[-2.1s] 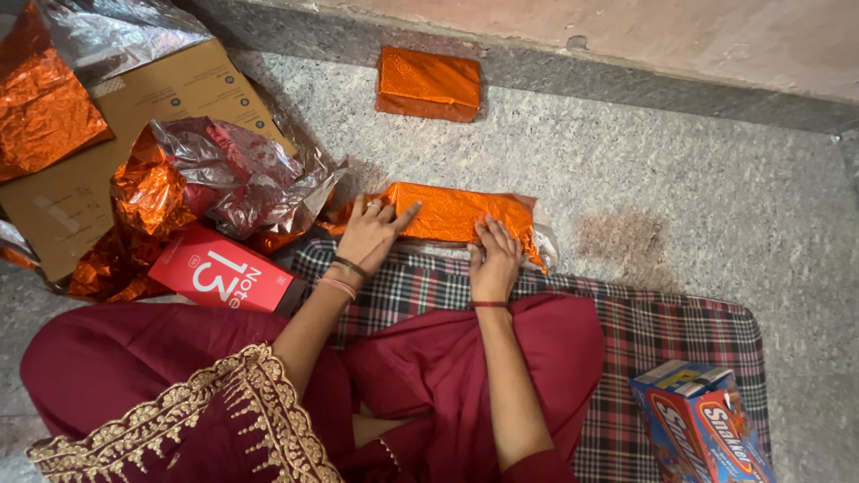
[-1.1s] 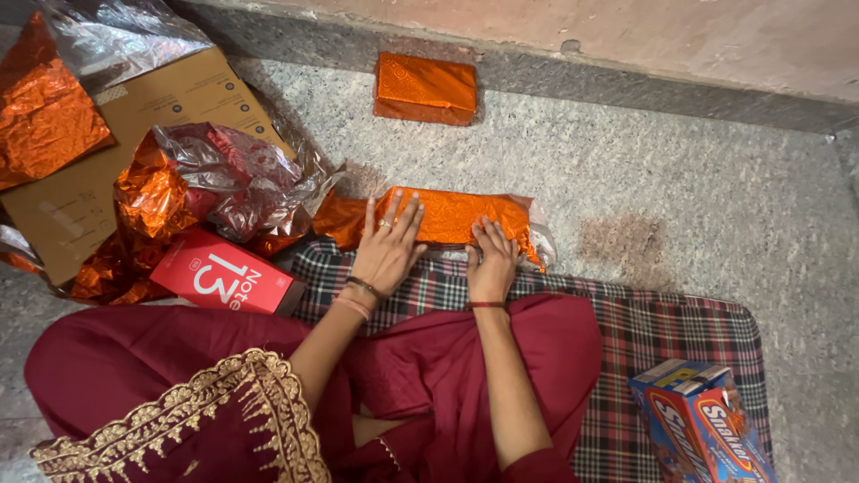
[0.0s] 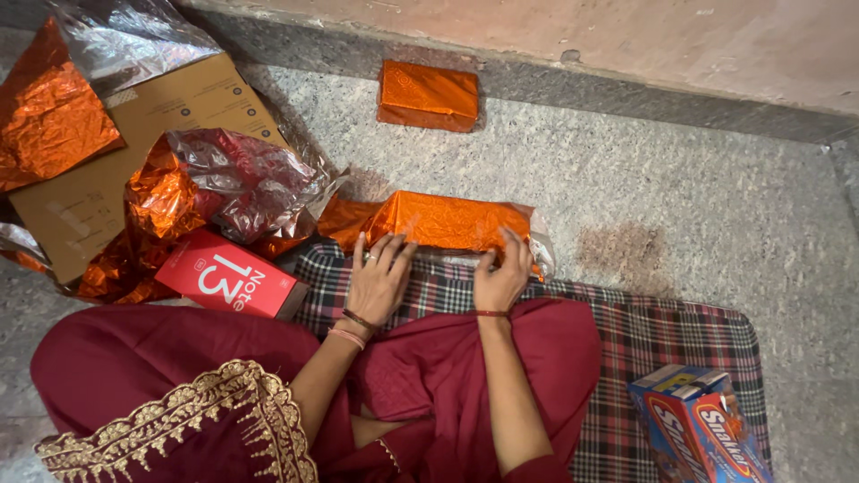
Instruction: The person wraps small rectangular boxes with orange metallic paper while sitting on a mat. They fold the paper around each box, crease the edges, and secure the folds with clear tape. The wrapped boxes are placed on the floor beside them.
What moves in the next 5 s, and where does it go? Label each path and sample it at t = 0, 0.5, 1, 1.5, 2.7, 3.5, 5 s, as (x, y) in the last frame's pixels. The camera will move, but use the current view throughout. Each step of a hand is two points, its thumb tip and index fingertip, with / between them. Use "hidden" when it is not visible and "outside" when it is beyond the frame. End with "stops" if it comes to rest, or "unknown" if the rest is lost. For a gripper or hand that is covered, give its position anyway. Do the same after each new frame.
box partly wrapped in orange metallic paper: (450, 223) (450, 220) (446, 223) (447, 223) (444, 207) (437, 192) (432, 177)
left hand: (407, 268)/(411, 242) (368, 252)/(371, 227) (405, 279)/(417, 252) (399, 272)/(403, 242) (416, 281)/(395, 230) (411, 238)/(409, 218) (426, 218)/(413, 149)
right hand: (494, 252)/(502, 229) (456, 250)/(467, 236) (493, 248)/(500, 231) (486, 247)/(496, 232) (478, 213)/(491, 192) (454, 213)/(456, 192) (455, 212)/(506, 187)

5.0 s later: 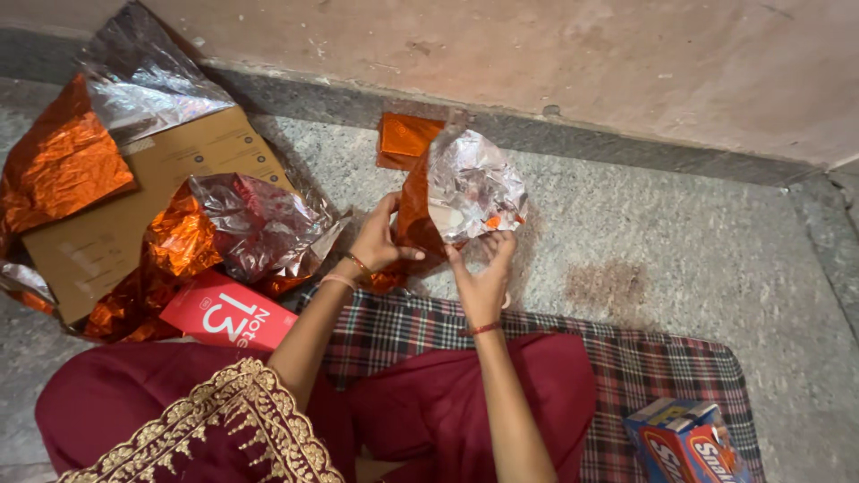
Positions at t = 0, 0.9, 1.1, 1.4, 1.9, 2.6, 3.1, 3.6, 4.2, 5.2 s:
left hand: (424, 257)/(411, 194) (432, 237)/(419, 193) (433, 231)/(424, 194) (436, 227)/(426, 195) (435, 227)/(423, 189) (428, 215)/(416, 186) (404, 219)/(401, 178) (416, 175)/(415, 154) (422, 218)/(415, 200) (407, 210)/(412, 163)
right hand: (451, 250)/(498, 227) (452, 215)/(461, 209) (445, 215)/(458, 205) (473, 225)/(487, 204) (468, 214)/(491, 178) (453, 223)/(469, 200) (456, 214)/(468, 208) (456, 216)/(463, 204) (448, 216)/(468, 199) (455, 223)/(464, 220)

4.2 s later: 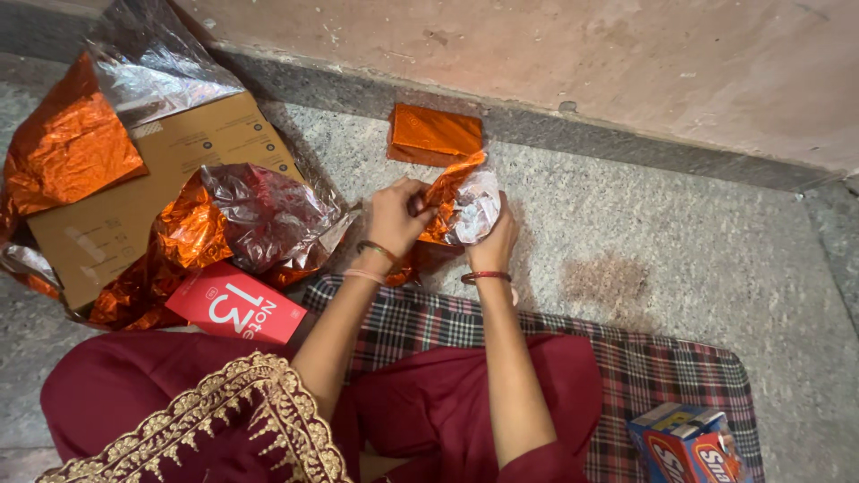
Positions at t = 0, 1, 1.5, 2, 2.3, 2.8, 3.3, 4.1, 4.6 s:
left hand: (434, 211)/(428, 192) (420, 202)/(427, 154) (432, 209)/(437, 170) (434, 214)/(432, 184) (424, 209)/(440, 180) (435, 198)/(432, 185) (428, 205)/(431, 190) (448, 207)/(429, 195) (429, 198)/(434, 186)
right hand: (461, 210)/(482, 192) (468, 217)/(477, 214) (472, 206)/(485, 195) (462, 203)/(480, 181) (461, 201)/(472, 194) (460, 199)/(471, 187) (456, 203)/(466, 191) (465, 204)/(465, 183) (445, 218)/(456, 187)

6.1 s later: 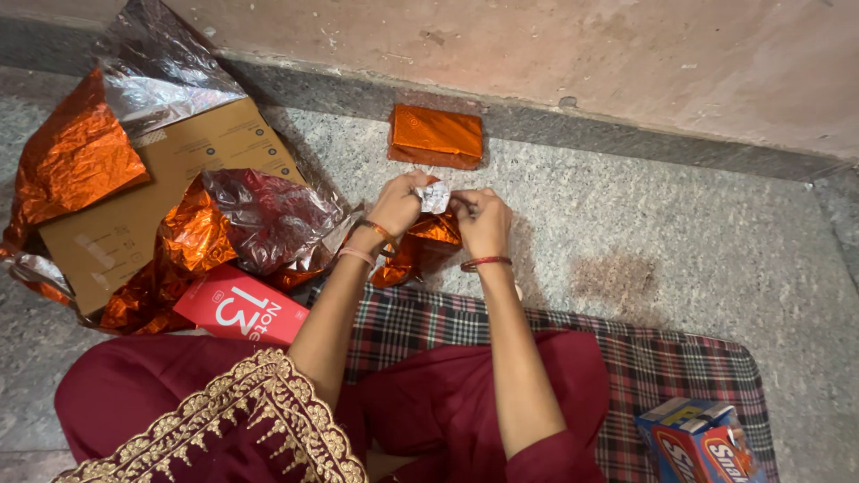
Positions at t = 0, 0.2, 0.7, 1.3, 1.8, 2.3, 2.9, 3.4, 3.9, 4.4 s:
left hand: (414, 198)/(436, 188) (419, 195)/(432, 180) (448, 201)/(434, 165) (443, 213)/(479, 192) (440, 198)/(417, 209) (446, 183)/(459, 187) (441, 208)/(437, 191) (445, 191)/(423, 197) (443, 193)/(474, 186) (435, 181)/(432, 181)
right hand: (458, 201)/(454, 191) (450, 211)/(455, 204) (449, 211)/(453, 208) (451, 216)/(456, 212) (452, 214)/(449, 209) (447, 202)/(453, 208) (436, 212)/(444, 209) (437, 217)/(450, 205) (448, 204)/(456, 207) (435, 217)/(451, 204)

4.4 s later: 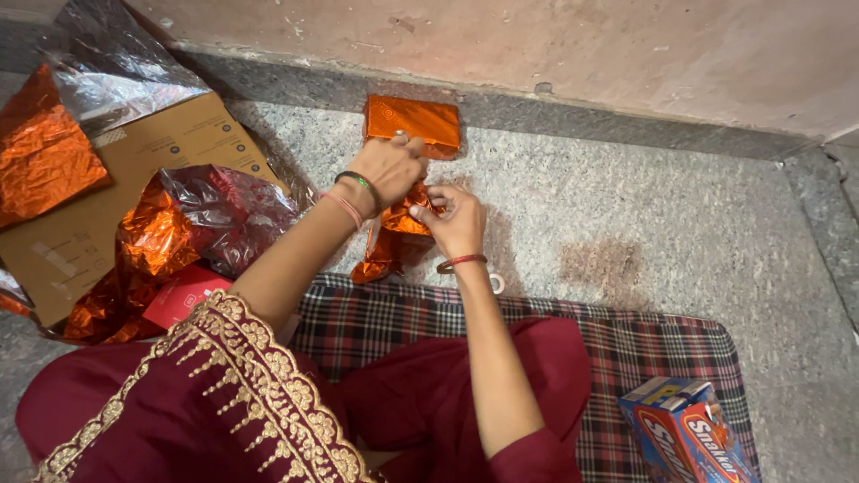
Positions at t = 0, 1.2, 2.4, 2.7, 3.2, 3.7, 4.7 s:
left hand: (414, 172)/(410, 173) (419, 204)/(412, 171) (436, 186)/(407, 180) (392, 120)/(403, 127) (443, 189)/(416, 156) (419, 198)/(429, 178) (400, 209)/(411, 194)

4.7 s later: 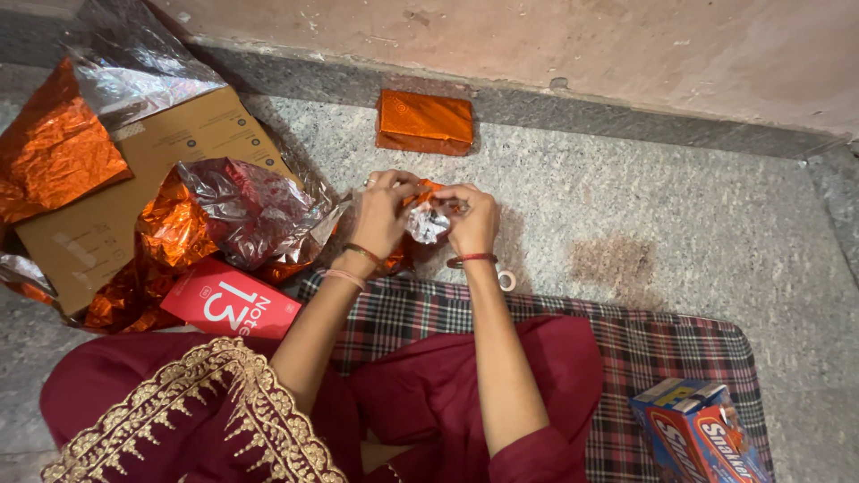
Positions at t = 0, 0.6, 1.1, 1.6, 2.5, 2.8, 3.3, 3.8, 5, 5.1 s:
left hand: (412, 205)/(423, 190) (414, 199)/(424, 182) (431, 218)/(418, 189) (422, 209)/(427, 205) (422, 203)/(420, 171) (411, 203)/(410, 189) (416, 194)/(425, 188) (432, 212)/(430, 194) (428, 202)/(431, 182) (435, 207)/(438, 184)
right hand: (439, 205)/(436, 192) (447, 216)/(433, 202) (457, 212)/(435, 201) (434, 212)/(436, 200) (439, 206)/(438, 193) (438, 208)/(439, 194) (439, 213)/(436, 201) (441, 214)/(433, 204) (437, 208)/(440, 193) (436, 207)/(440, 194)

